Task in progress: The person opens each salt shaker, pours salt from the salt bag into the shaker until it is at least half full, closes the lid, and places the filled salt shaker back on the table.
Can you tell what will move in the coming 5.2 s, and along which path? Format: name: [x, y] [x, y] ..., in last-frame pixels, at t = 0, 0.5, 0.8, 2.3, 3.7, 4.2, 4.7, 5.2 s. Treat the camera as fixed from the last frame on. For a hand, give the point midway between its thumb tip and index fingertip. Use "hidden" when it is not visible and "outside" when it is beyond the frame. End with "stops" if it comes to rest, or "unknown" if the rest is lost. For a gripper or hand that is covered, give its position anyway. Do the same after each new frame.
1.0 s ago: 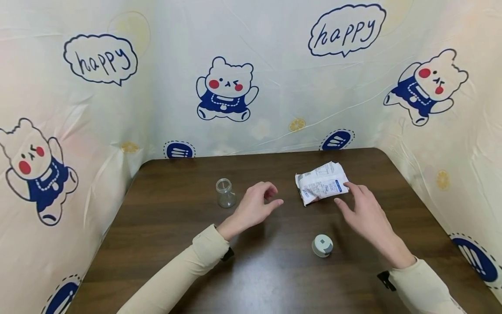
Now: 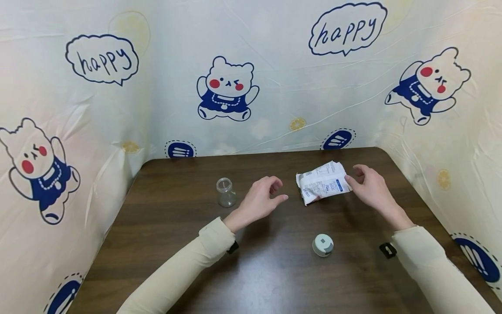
white and blue salt bag: [323, 181] [323, 181] [322, 182] [318, 182] [307, 185] [303, 187] [301, 188] [298, 188]
left hand: [278, 193] [282, 192] [281, 193] [283, 194] [284, 199] [282, 201] [282, 203] [280, 209]
right hand: [343, 172] [337, 172] [332, 174] [320, 174] [308, 177] [303, 179] [300, 179] [298, 179]

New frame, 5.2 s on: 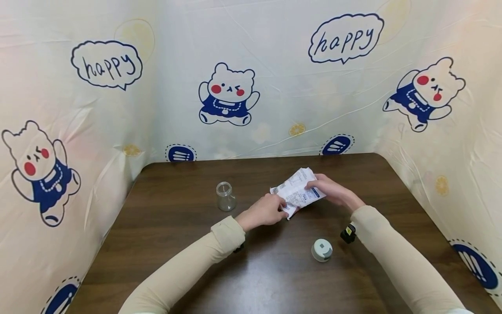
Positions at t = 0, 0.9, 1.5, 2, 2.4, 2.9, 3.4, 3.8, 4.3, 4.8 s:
white and blue salt bag: [297, 192] [292, 193] [292, 193] [291, 192] [287, 191] stops
left hand: [280, 213] [271, 218] [270, 220] [270, 220] [271, 222] stops
right hand: [297, 184] [291, 181] [297, 186] [294, 184] [290, 183] [287, 183] [293, 187] stops

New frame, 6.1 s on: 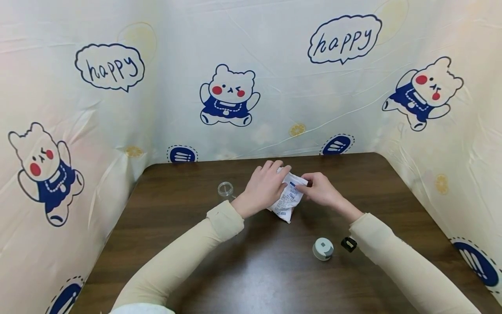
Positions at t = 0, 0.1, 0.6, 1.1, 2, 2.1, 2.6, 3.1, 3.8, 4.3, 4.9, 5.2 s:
white and blue salt bag: [287, 197] [286, 197] [284, 199] [284, 199] [283, 200] [283, 199] [283, 199] [282, 200] [280, 199] [279, 198] [277, 192] [277, 191]
left hand: [281, 177] [282, 177] [281, 180] [281, 182] [279, 183] [279, 183] [276, 183] [276, 183] [273, 181] [271, 181] [269, 175] [268, 174]
right hand: [289, 187] [288, 187] [286, 190] [285, 194] [279, 204] [279, 204] [278, 202] [277, 203] [276, 204] [275, 205] [273, 201] [272, 200]

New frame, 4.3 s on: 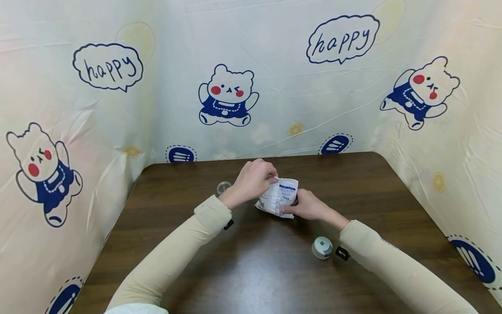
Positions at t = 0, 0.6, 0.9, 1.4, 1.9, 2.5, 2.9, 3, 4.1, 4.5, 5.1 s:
white and blue salt bag: [278, 197] [276, 191] [276, 191] [275, 187] [274, 187] [273, 181] [273, 175] [273, 174] [269, 170] [267, 167] [263, 166]
left hand: [270, 180] [268, 174] [267, 174] [267, 172] [266, 171] [264, 166] [265, 159] [265, 157] [255, 154] [251, 152] [245, 153]
right hand: [274, 204] [272, 200] [271, 199] [271, 197] [270, 198] [274, 205] [263, 211] [262, 209] [253, 192] [253, 185] [253, 182]

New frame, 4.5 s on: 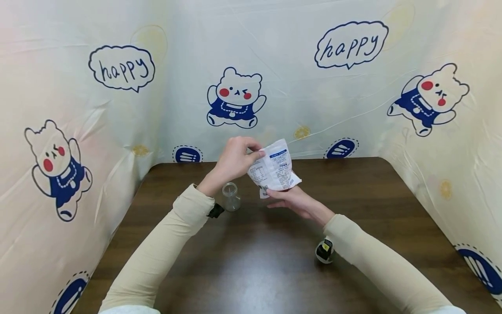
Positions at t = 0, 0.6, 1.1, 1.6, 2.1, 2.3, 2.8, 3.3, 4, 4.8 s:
white and blue salt bag: [273, 168] [269, 167] [265, 168] [262, 167] [259, 166] [258, 167] [254, 168] [252, 170] stops
left hand: [258, 154] [253, 154] [247, 157] [239, 161] [233, 162] [231, 163] [228, 167] [225, 170] [224, 174] [222, 175]
right hand: [259, 187] [259, 184] [259, 180] [256, 177] [256, 176] [255, 176] [252, 178] stops

